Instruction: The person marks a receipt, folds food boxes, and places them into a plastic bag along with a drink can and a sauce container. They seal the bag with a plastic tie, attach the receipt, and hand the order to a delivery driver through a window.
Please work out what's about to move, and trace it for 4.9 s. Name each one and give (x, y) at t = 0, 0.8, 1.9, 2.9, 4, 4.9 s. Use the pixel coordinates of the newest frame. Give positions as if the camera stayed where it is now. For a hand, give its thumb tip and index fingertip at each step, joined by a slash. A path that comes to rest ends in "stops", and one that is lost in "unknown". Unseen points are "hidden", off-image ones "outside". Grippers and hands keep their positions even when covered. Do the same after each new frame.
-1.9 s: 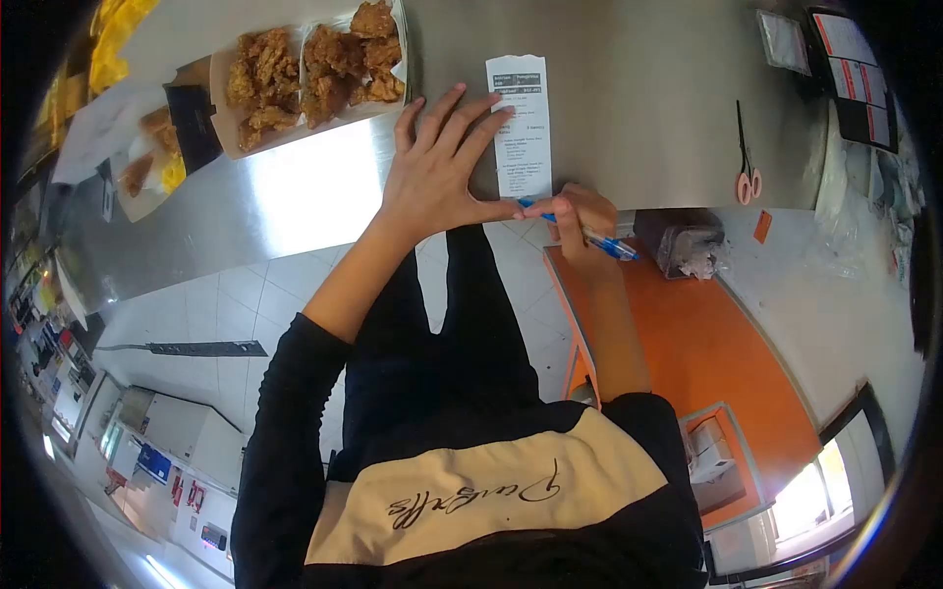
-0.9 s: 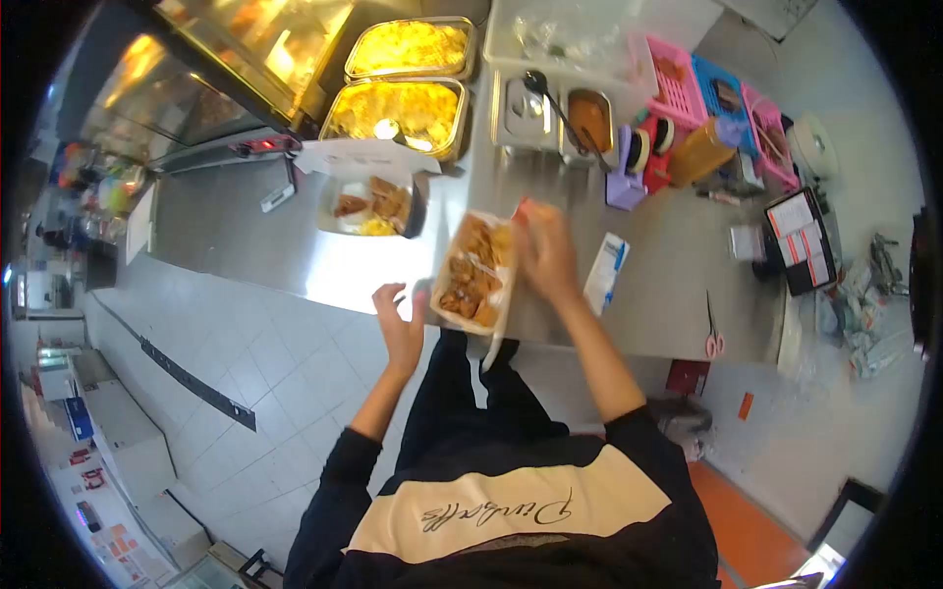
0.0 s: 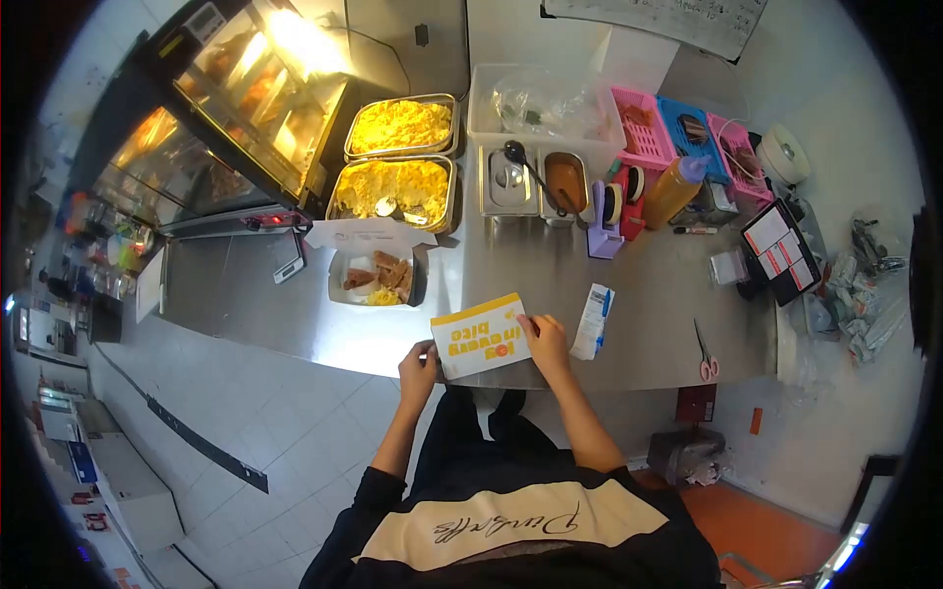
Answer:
white and yellow food box: (480, 337) (492, 334) (535, 323) (543, 326) stops
orange Mang Katsu food box: (374, 274) (374, 274) (374, 274) (401, 298) (407, 296) (463, 301)
left hand: (430, 347)/(428, 341) (451, 315)/(448, 318) (516, 331)/(507, 321) (371, 322)/(363, 315) (379, 269)/(374, 267) (438, 302)/(434, 298)
right hand: (519, 321)/(529, 312) (616, 232)/(624, 234) (528, 309)/(535, 285) (415, 297)/(444, 280) (429, 262)/(442, 256) (611, 250)/(604, 251)

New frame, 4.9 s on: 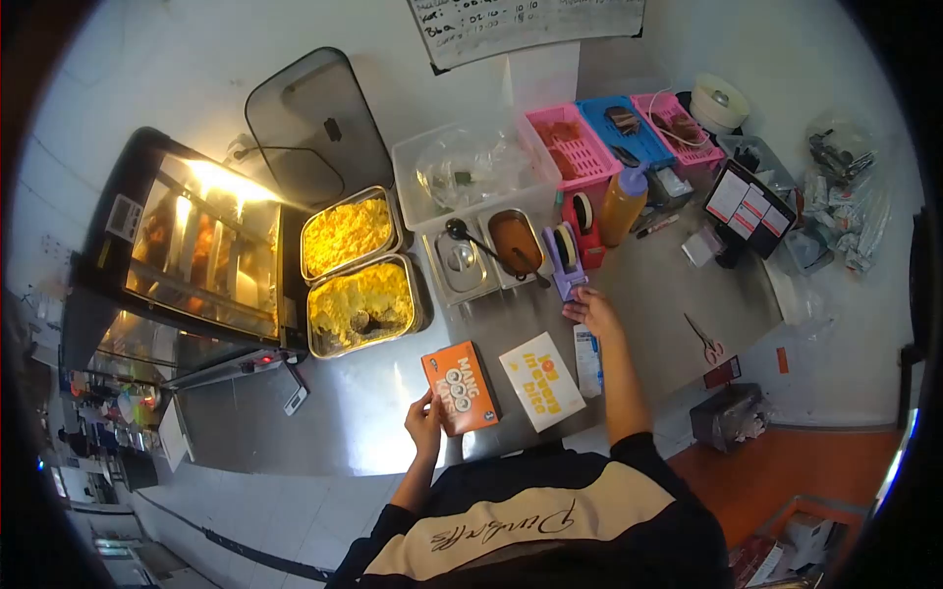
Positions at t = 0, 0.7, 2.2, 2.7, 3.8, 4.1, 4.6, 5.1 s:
paper receipt: (588, 361) (588, 361) (557, 362) (562, 352) (541, 375) stops
left hand: (437, 398)/(433, 393) (432, 398)/(430, 402) (531, 329)/(571, 318) (534, 321)/(567, 311) (546, 376)/(517, 357) (551, 373)/(527, 359) (550, 403)/(529, 364) (545, 416)/(532, 370)
right hand: (580, 288)/(574, 291) (418, 383)/(426, 373) (578, 265)/(577, 268) (587, 287)/(579, 295) (567, 312)/(577, 303) (531, 341)/(532, 321) (553, 332)/(552, 337) (566, 416)/(583, 423)

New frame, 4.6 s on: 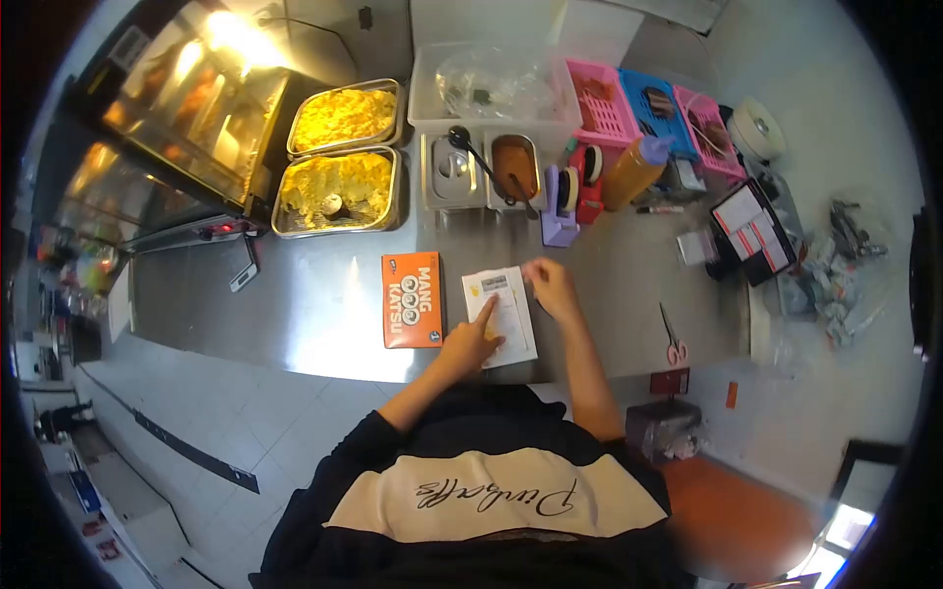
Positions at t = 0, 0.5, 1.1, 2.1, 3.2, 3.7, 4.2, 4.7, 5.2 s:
paper receipt: (500, 312) (500, 315) (495, 305) (630, 302) (649, 271) stops
white and yellow food box: (500, 317) (500, 317) (489, 323) (633, 322) (659, 282) stops
orange Mang Katsu food box: (413, 300) (413, 300) (416, 297) (582, 345) hidden hidden hidden hidden hidden
left hand: (502, 343)/(492, 294) (493, 354)/(493, 300) (395, 303)/(377, 285) (596, 307)/(594, 298) (696, 276)/(687, 246) (694, 271)/(677, 245) (700, 268)/(684, 242) stops
right hand: (526, 269)/(524, 274) (513, 363)/(530, 376) (469, 338)/(509, 290) (653, 327)/(665, 304) (795, 298)/(782, 292) (777, 153)/(779, 144) (744, 130)/(752, 115) (771, 117)/(778, 106) (769, 97)/(772, 96)

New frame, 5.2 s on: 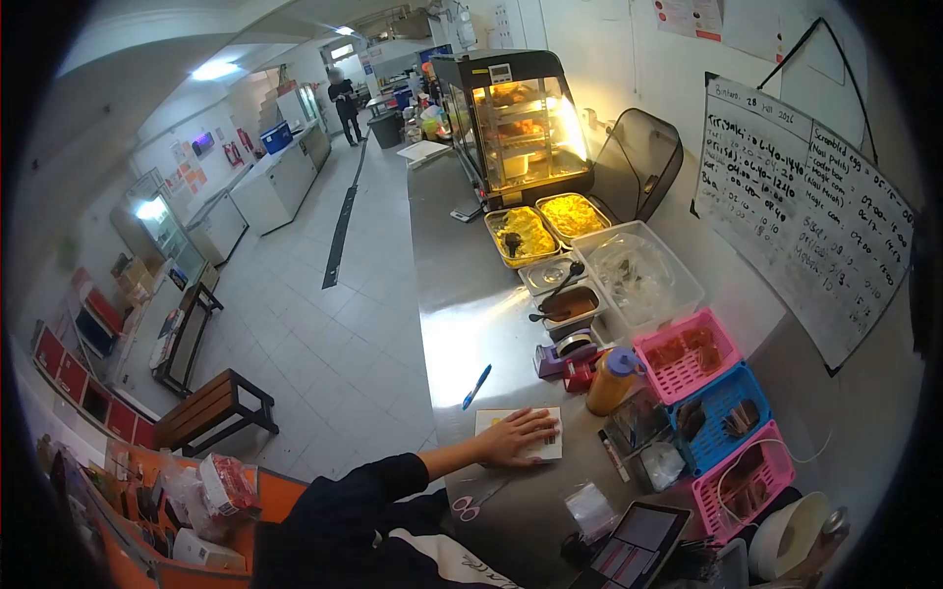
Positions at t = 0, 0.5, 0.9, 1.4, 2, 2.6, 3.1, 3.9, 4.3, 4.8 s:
silver drink can: (834, 524) (825, 497) (585, 496) (585, 461) stops
white charging cable: (763, 445) (763, 445) (763, 445) (763, 445) (742, 459) (740, 472) (742, 470) (770, 519) outside outside
left hand: (538, 460)/(556, 431) (538, 459)/(557, 430) (540, 458)/(560, 430) (539, 459)/(559, 431) (543, 457)/(562, 428) (542, 456)/(561, 429) (541, 458)/(560, 429) (537, 460)/(557, 434) (513, 497)/(531, 495) (448, 586)/(453, 588)
right hand: (841, 514)/(848, 520) (827, 489)/(852, 476) (584, 516)/(585, 479) (680, 442)/(685, 444) (825, 366)/(820, 367) (829, 362)/(823, 365) (825, 382)/(816, 384) outside outside outside

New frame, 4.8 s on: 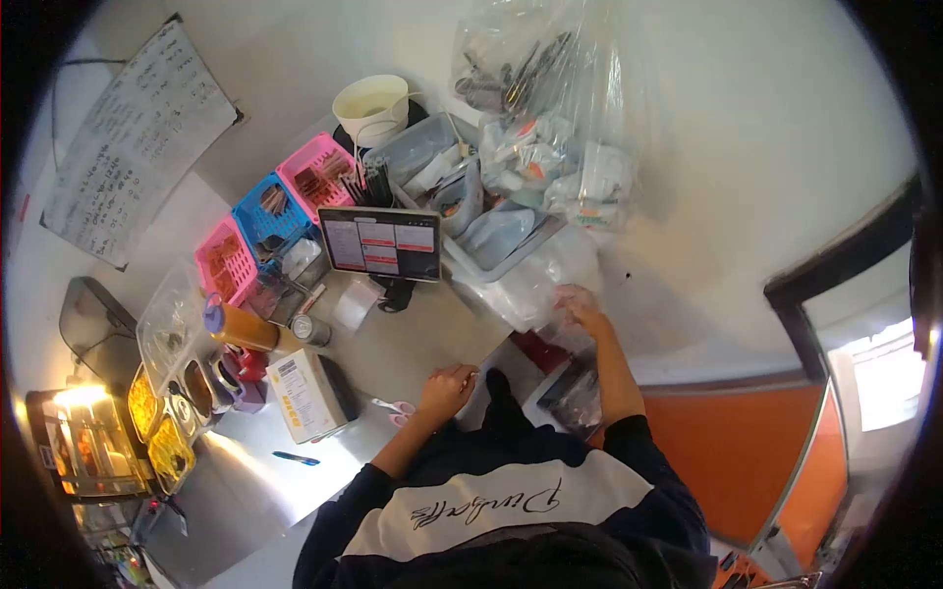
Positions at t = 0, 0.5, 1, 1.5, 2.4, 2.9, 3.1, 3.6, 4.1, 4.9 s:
large clear plastic bag: (548, 292) (565, 304) (560, 289) (607, 321) (451, 369) (415, 338) (421, 335) (405, 326) (403, 316) (443, 311)
left hand: (474, 378)/(474, 374) (600, 360)/(602, 352) (586, 309)/(573, 291) (597, 295)/(589, 288) (447, 341)/(452, 365) (373, 363)/(372, 362) (347, 374)/(347, 377) (346, 354)/(345, 349) (402, 319)/(399, 327) (449, 333)/(452, 330)
right hand: (562, 307)/(559, 294) (563, 273)/(563, 269) (558, 249)/(561, 250) (655, 310)/(644, 298) (478, 355)/(485, 335) (432, 341)/(425, 316) (462, 284)/(481, 296) (448, 292)/(469, 311) (432, 288)/(434, 289) (457, 286)/(455, 276)

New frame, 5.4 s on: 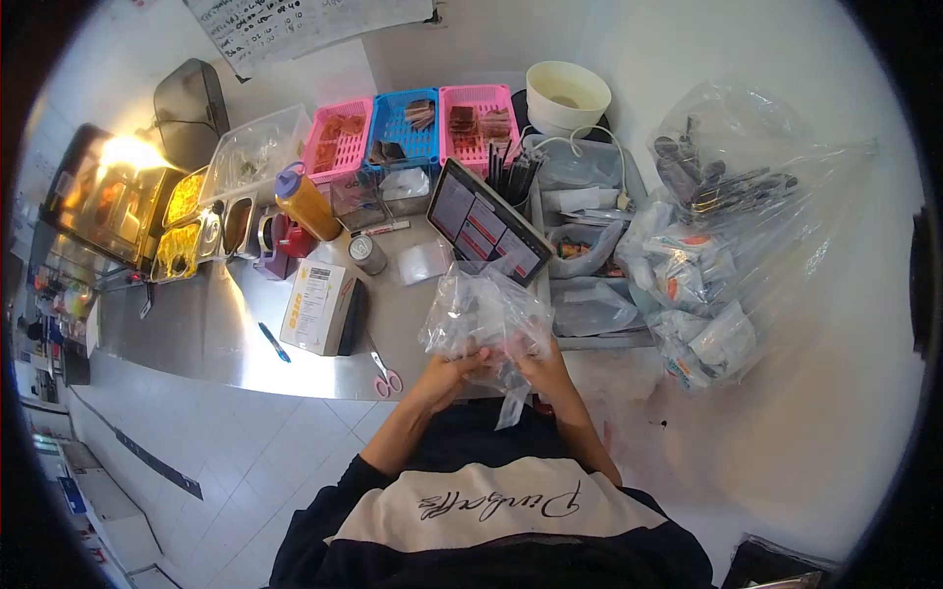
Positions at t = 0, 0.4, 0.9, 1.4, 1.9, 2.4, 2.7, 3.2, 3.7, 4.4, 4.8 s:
large clear plastic bag: (486, 324) (492, 323) (423, 345) (400, 333) stops
small clear plastic bag: hidden hidden hidden hidden (637, 290) (599, 327) (493, 346) (296, 375) (232, 451) (216, 460) (200, 465)
left hand: (484, 349)/(493, 343) (423, 337)/(412, 324) (367, 326)/(363, 305) (408, 322)/(384, 294) (606, 329)/(612, 309) (582, 317)/(592, 290) (502, 341)/(499, 337) (290, 383)/(295, 399) (239, 462)/(243, 472) (219, 456)/(208, 445) (196, 469)/(189, 472)
right hand: (505, 349)/(509, 328) (566, 319)/(573, 334) (610, 312)/(607, 293) (609, 314)/(617, 313) (634, 303)/(645, 304) (607, 345)/(613, 338) (508, 310)/(525, 289) (308, 390)/(309, 379) (218, 438)/(202, 419) (202, 447)/(192, 444) (193, 444)/(183, 438)

